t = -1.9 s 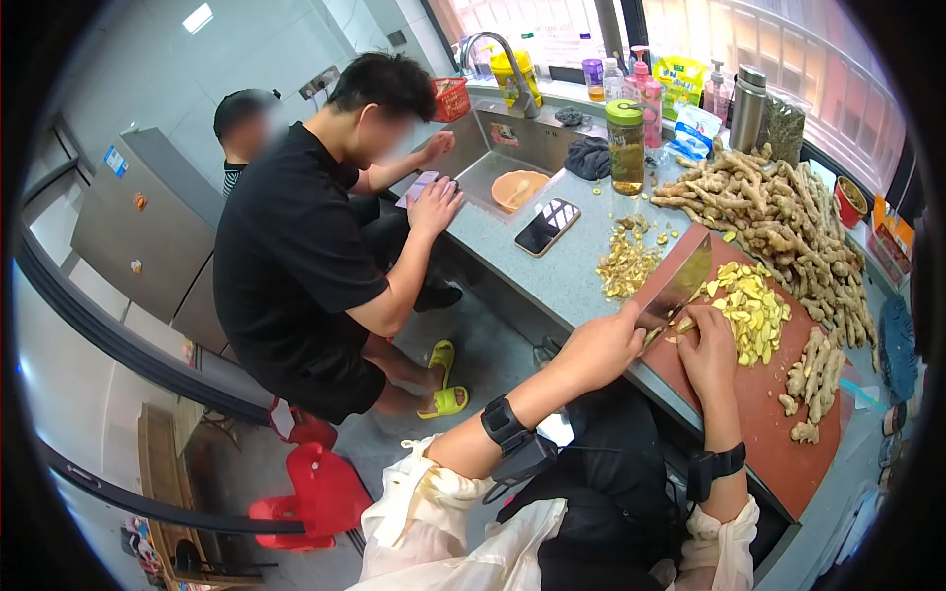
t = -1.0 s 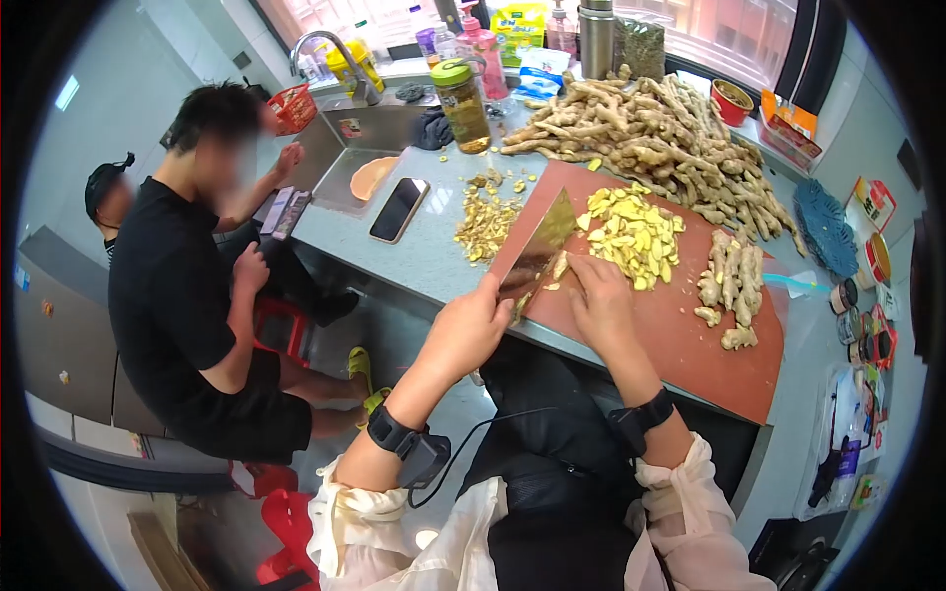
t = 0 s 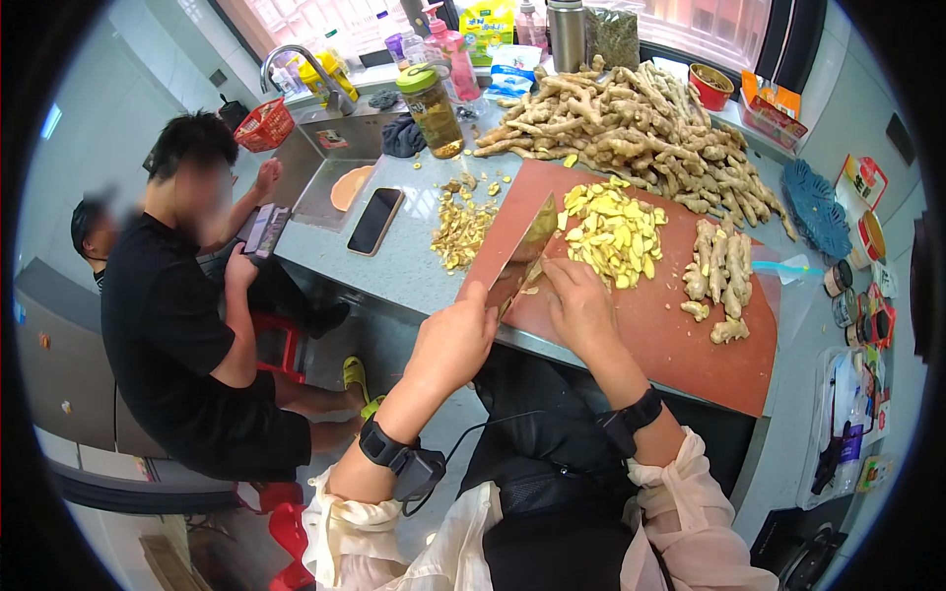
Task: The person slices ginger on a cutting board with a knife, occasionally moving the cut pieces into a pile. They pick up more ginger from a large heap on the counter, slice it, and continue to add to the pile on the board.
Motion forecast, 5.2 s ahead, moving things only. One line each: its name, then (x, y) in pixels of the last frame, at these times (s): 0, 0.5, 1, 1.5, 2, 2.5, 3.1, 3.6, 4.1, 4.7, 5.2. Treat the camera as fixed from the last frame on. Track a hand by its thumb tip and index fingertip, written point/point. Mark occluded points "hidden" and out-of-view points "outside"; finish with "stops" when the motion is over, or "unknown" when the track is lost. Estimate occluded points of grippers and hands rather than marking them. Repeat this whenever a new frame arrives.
left hand: (491, 313)/(475, 300) (493, 315)/(479, 310) (508, 302)/(494, 293) (491, 299)/(479, 289) (495, 306)/(483, 293) (496, 307)/(481, 300) (497, 305)/(483, 295) (500, 295)/(486, 288) (492, 302)/(478, 289) (494, 309)/(479, 299) unknown

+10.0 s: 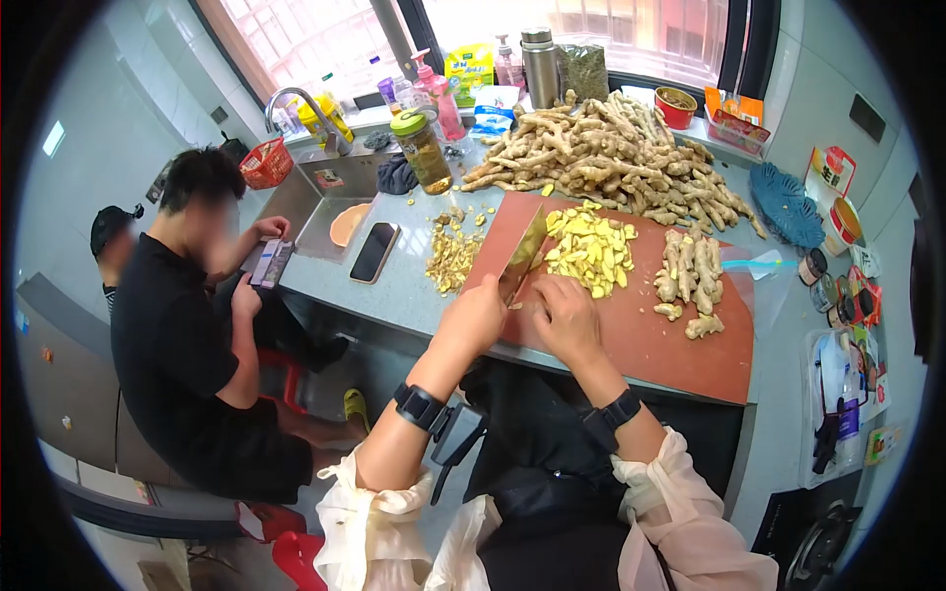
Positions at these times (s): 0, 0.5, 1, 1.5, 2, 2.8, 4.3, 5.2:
steel cleaver with black handle: (522, 259) (527, 256) (532, 250) (533, 246) (557, 271) (543, 283) (562, 256) (529, 279)
left hand: (498, 300)/(487, 295) (510, 301)/(494, 295) (510, 293)/(500, 287) (522, 302)/(506, 292) (541, 342)/(538, 316) (489, 311)/(489, 301) (492, 290)/(488, 276) (472, 269)/(470, 263)
right hand: (542, 305)/(539, 288) (545, 304)/(543, 288) (547, 302)/(546, 285) (529, 313)/(537, 282) (561, 304)/(564, 271) (579, 329)/(585, 308) (597, 300)/(604, 282) (569, 312)/(575, 295)

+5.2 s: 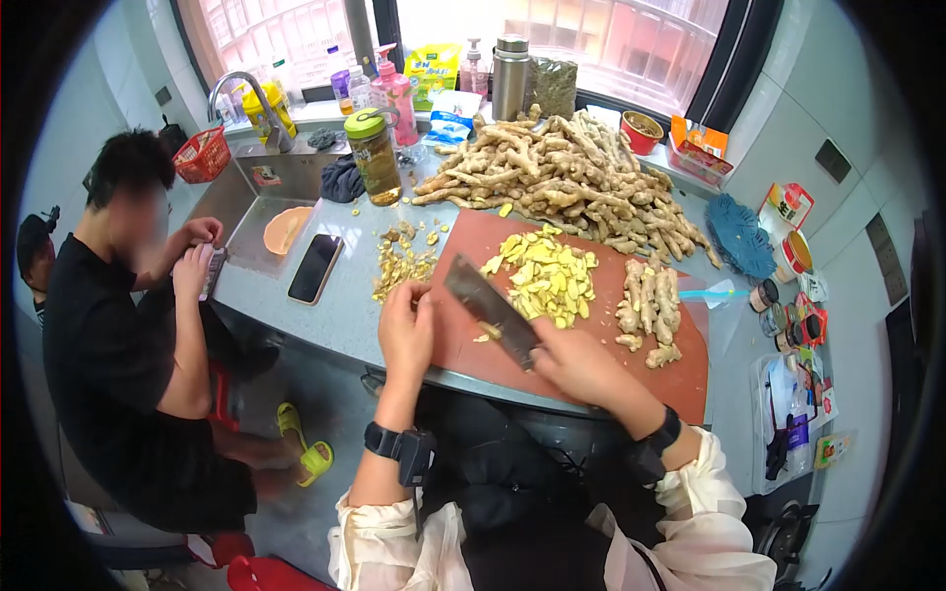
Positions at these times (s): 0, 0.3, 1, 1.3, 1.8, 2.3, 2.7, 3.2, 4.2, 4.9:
steel cleaver with black handle: (495, 313) (508, 290) (616, 295) (736, 307) (735, 322) (721, 317) (578, 328) (565, 324) (519, 309) (498, 297)
knobby ginger root: hidden hidden hidden (658, 274) (648, 273) (622, 281) (463, 306) (498, 329) stops
left hand: (431, 299)/(428, 290) (433, 326)/(426, 316) (508, 303)/(505, 290) (646, 308)/(652, 293) (656, 297)/(664, 293) (607, 294)/(602, 279) (435, 325)/(432, 316) (475, 344)/(471, 328) (493, 344)/(487, 327) (493, 345)/(487, 329)
right hand: (539, 350)/(543, 330) (538, 324)/(545, 312) (632, 353)/(626, 329) (720, 361)/(723, 331) (724, 374)/(723, 352) (710, 376)/(711, 349) (621, 387)/(611, 345) (603, 373)/(596, 335) (573, 353)/(569, 328) (542, 342)/(553, 326)

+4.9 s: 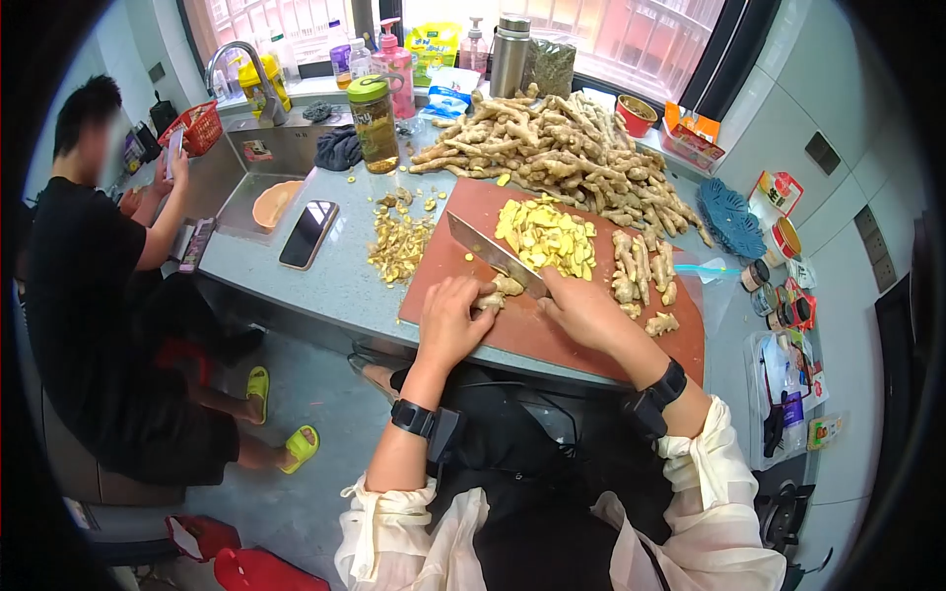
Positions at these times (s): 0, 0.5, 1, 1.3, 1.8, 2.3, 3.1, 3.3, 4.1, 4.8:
right hand: (545, 303)/(555, 288) (563, 306)/(574, 290) (542, 301)/(553, 285) (549, 301)/(558, 284) (560, 305)/(569, 286) (545, 300)/(554, 282) (551, 303)/(561, 284) (533, 298)/(543, 282) (557, 303)/(565, 282) (536, 294)/(547, 280)

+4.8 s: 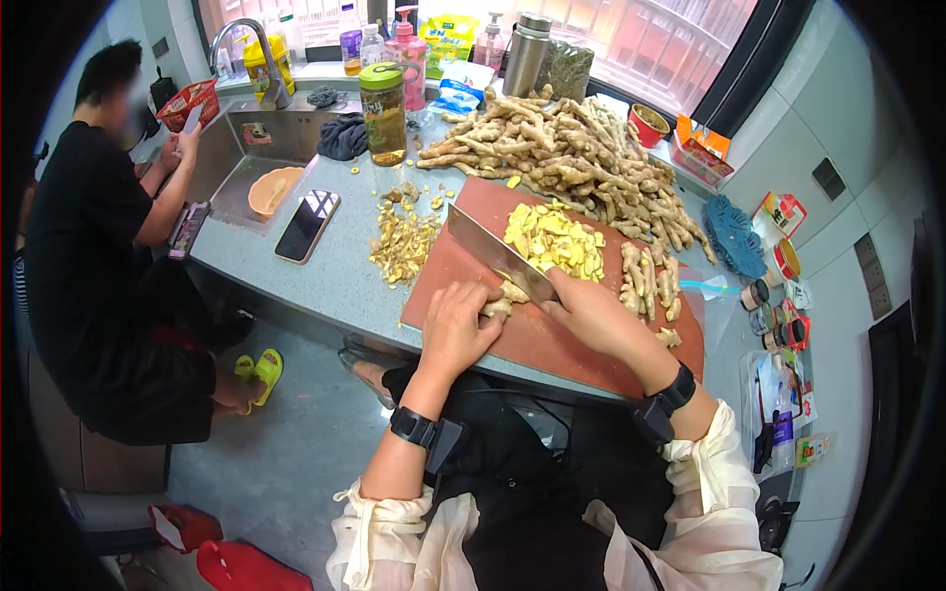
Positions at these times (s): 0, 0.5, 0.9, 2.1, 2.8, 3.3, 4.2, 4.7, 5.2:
steel cleaver with black handle: (503, 257) (517, 266) (515, 261) (514, 261) (516, 267) (514, 267) (544, 266) (556, 255) (552, 265)
knobby ginger root: (504, 298) (505, 300) (504, 301) (506, 298) (505, 301) (502, 303) (523, 306) (483, 292) (512, 304)
left hand: (500, 316)/(493, 301) (501, 316)/(495, 301) (501, 315)/(494, 302) (501, 314)/(495, 299) (499, 316)/(495, 300) (499, 316)/(495, 299) (520, 319)/(519, 296) (485, 304)/(478, 283) (508, 316)/(507, 295)
right hand: (547, 306)/(558, 291) (558, 317)/(569, 300) (551, 311)/(562, 294) (558, 312)/(566, 291) (562, 318)/(569, 296) (558, 321)/(566, 298) (573, 322)/(570, 302) (583, 314)/(579, 297) (584, 316)/(588, 301)

